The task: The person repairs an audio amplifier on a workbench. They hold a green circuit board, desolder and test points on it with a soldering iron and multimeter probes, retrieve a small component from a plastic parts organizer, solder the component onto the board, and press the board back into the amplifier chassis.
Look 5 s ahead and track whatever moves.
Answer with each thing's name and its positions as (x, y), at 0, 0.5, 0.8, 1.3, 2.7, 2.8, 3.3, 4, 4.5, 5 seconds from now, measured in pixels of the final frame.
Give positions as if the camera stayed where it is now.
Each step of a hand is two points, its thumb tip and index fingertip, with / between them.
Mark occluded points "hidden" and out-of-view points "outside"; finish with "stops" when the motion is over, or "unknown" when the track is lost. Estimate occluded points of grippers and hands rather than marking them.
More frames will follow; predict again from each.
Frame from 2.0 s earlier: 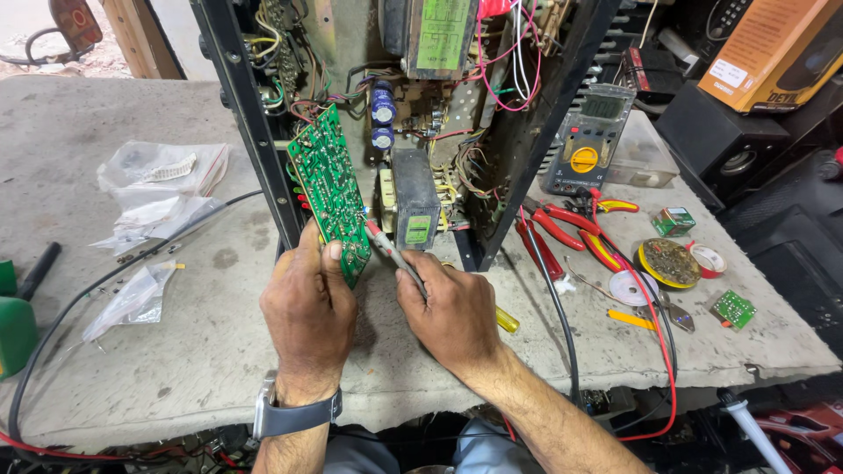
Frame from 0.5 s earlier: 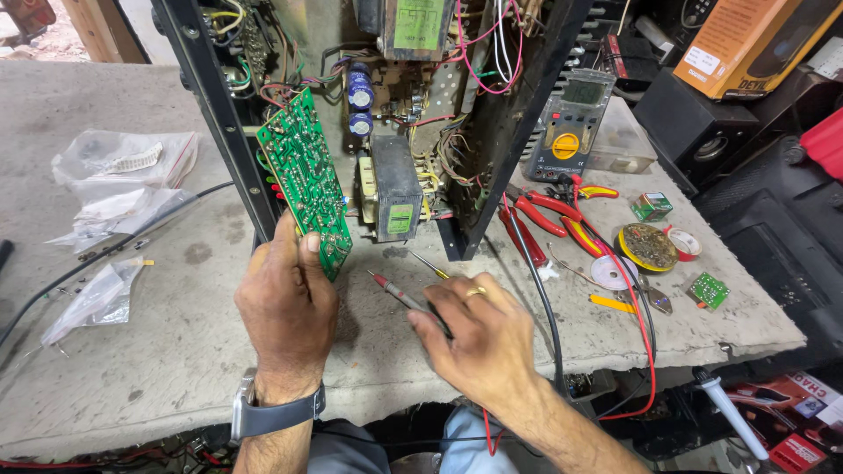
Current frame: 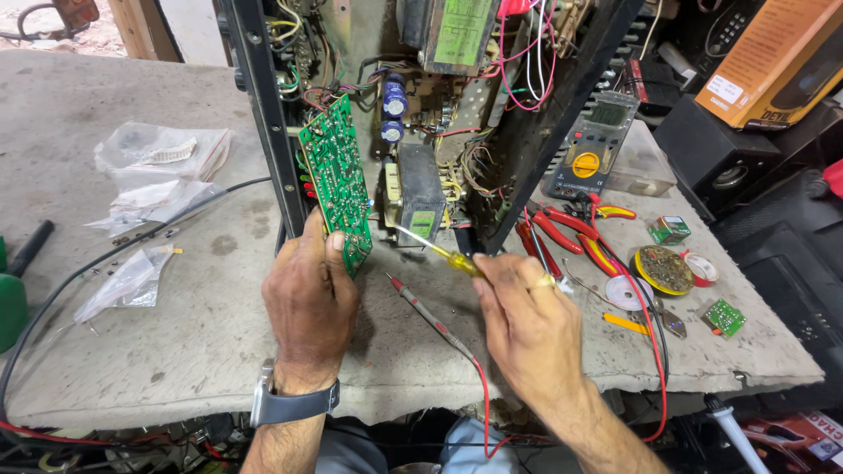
red multimeter probe: (432, 319) (432, 319) (432, 319) (432, 319) (432, 319) (423, 320) (406, 265) (405, 259) (404, 268) (404, 267)
yellow-handled screwdriver: (458, 262) (426, 231) (425, 229) (425, 226) (463, 284) (498, 327) stops
left hand: (337, 236)/(328, 205) (340, 235)/(325, 203) (341, 237)/(326, 204) (338, 237)/(326, 204) (338, 240)/(327, 208) (340, 240)/(329, 210) (339, 238)/(327, 207) (342, 237)/(328, 207) (331, 247)/(322, 227) (332, 238)/(325, 212)
right hand: (479, 286)/(481, 262) (444, 249)/(450, 229) (443, 248)/(446, 228) (448, 246)/(444, 225) (447, 315)/(460, 309) (417, 332)/(438, 318) (400, 273)/(412, 264) (401, 265)/(414, 259) (393, 276)/(410, 275) (394, 269)/(406, 264)

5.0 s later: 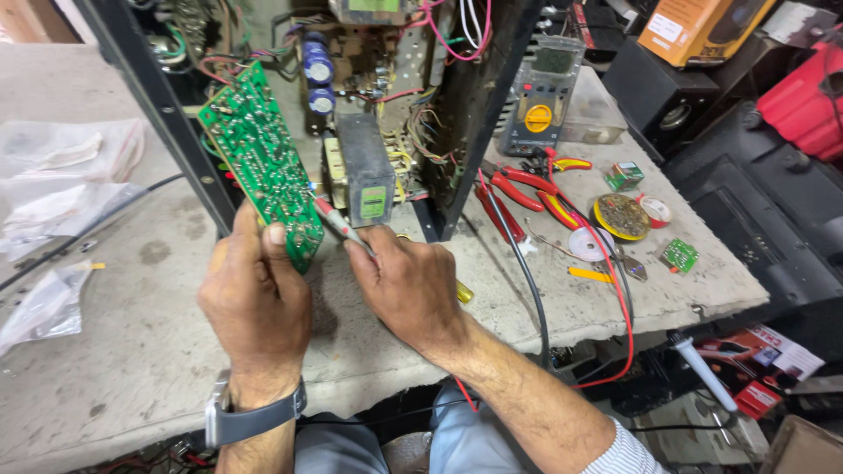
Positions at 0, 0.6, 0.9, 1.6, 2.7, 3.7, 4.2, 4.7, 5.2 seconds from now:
red multimeter probe: (358, 244) (357, 238) (356, 238) (358, 240) (399, 303) stops
yellow-handled screwdriver: (462, 291) (462, 291) (462, 291) (462, 291) (433, 250) (387, 193) (380, 193) stops
right hand: (349, 247)/(361, 240) (352, 244)/(364, 237) (351, 245)/(363, 239) (351, 246)/(365, 240) (442, 271)/(453, 246) (398, 204)/(401, 181) (395, 201)/(391, 178) (387, 203)/(388, 183) (393, 210)/(389, 189)

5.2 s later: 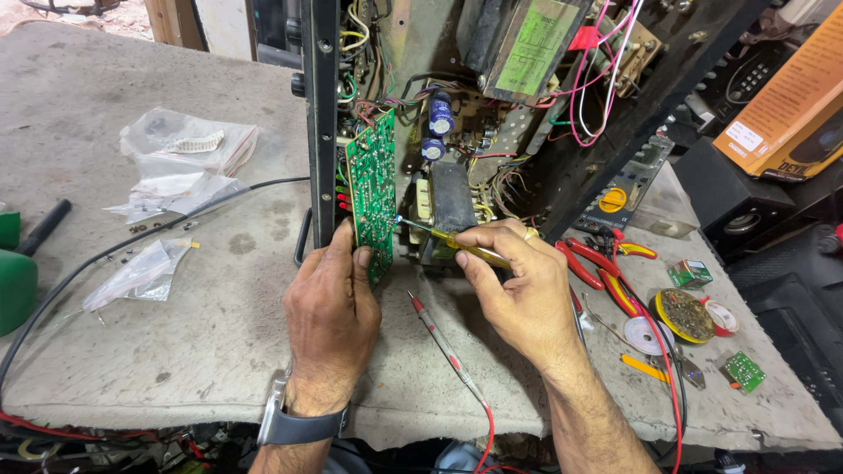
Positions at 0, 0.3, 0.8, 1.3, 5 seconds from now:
yellow-handled screwdriver: (457, 242) (458, 242) (518, 287) (565, 323) (526, 327)
left hand: (365, 252)/(352, 220) (366, 251)/(353, 221) (389, 252)/(367, 226) (361, 235)/(346, 243) outside
right hand: (464, 259)/(465, 239) (465, 258)/(464, 239) (528, 305)/(538, 288) (568, 325)/(582, 314) (526, 323)/(545, 317)

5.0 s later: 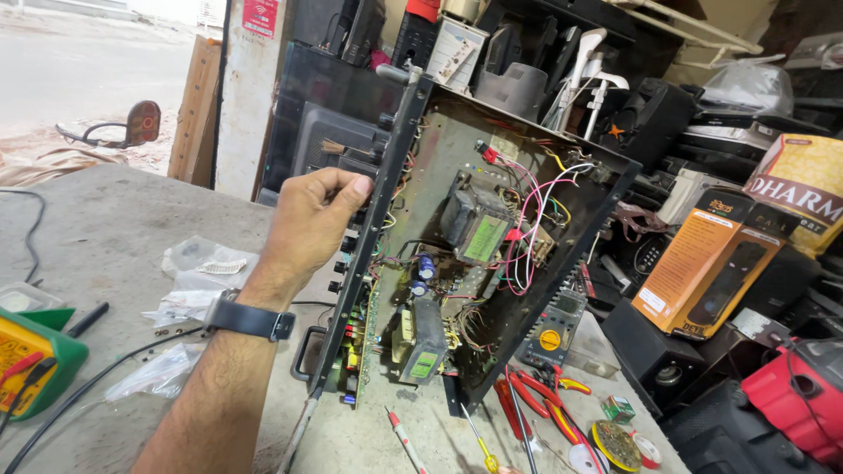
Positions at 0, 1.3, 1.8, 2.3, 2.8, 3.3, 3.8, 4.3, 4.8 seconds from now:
yellow-handled screwdriver: (490, 459) (480, 473) (480, 470) (478, 466) stops
left hand: (365, 182)/(371, 193) (275, 291)/(264, 293) (262, 292)/(263, 292) (260, 288)/(278, 288) (267, 263)/(279, 284) (266, 266)/(271, 288) (267, 268)/(268, 284) (265, 266)/(272, 284) (258, 263)/(269, 273)
right hand: (490, 456)/(507, 451) outside outside/(492, 473) outside/(489, 471) stops

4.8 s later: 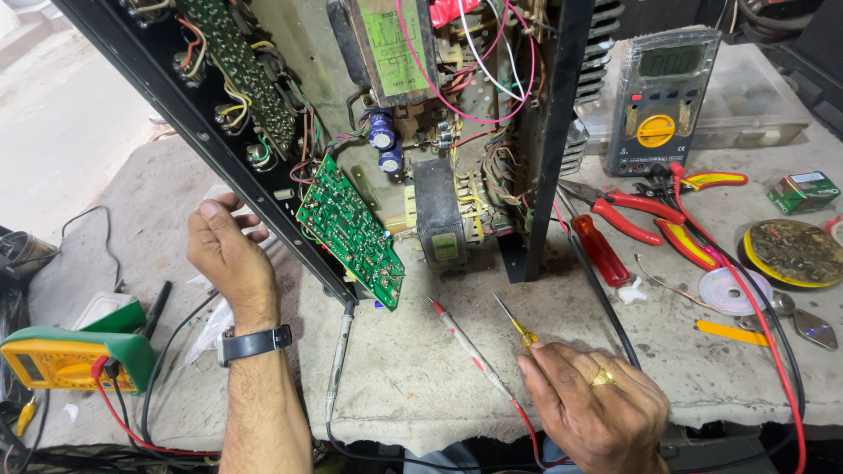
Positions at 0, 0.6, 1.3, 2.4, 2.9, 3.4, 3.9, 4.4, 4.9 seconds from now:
green circuit board: (349, 229) (349, 229) (349, 229) (357, 226) (380, 217) (379, 216) (371, 218) (362, 225) (355, 227)
yellow-handled screwdriver: (529, 338) (529, 339) (525, 344) (523, 346) (536, 333) (550, 322) (567, 314) (535, 332) (537, 352)
left hand: (208, 203)/(238, 204) (179, 211)/(207, 208) (345, 316)/(320, 290) (371, 282)/(344, 254) (380, 276)/(352, 256) (375, 281)/(353, 261) (372, 281)/(344, 267) (359, 288)/(332, 259) (370, 288)/(349, 258)
right hand: (526, 354)/(541, 341) (525, 354)/(542, 342) (523, 353)/(536, 344) (525, 357)/(538, 348) (535, 344)/(551, 334) (548, 332)/(567, 319) (567, 324)/(589, 309) (537, 344)/(550, 335) (528, 364)/(553, 347)

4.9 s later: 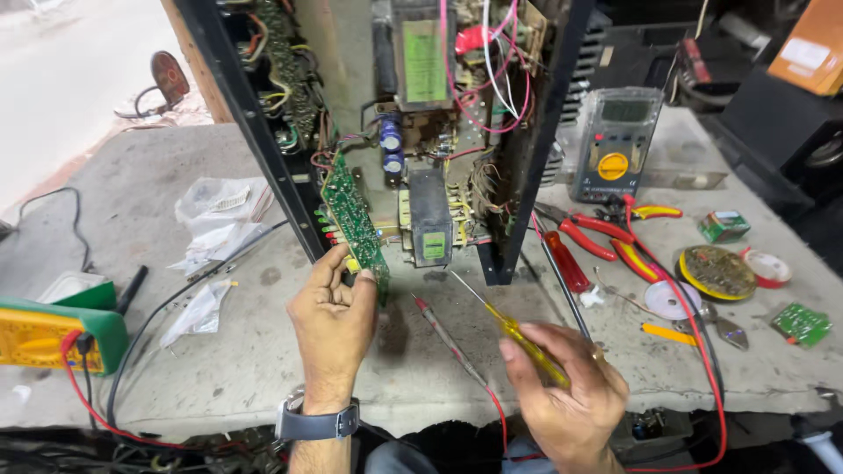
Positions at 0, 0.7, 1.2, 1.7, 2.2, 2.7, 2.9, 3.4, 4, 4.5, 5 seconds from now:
green circuit board: (353, 221) (337, 224) (333, 223) (336, 222) (333, 222) (334, 222) (335, 222) (337, 221) stops
yellow-handled screwdriver: (515, 332) (449, 273) (406, 290) (400, 295) (396, 294) (395, 294) (395, 294) (405, 292) (396, 291) stops
left hand: (365, 276)/(347, 247) (351, 275)/(338, 248) (344, 276)/(334, 252) (349, 273)/(336, 244) (346, 274)/(333, 247) (347, 274)/(334, 245) (349, 274)/(334, 245) (349, 274)/(335, 244) (351, 274)/(334, 245) stops
right hand: (506, 343)/(530, 327) (458, 294)/(457, 260) (415, 310)/(413, 288) (405, 311)/(407, 290) (400, 313)/(401, 292) (398, 310)/(399, 290) (397, 311)/(399, 290) (408, 310)/(412, 290) (402, 310)/(404, 291) stops

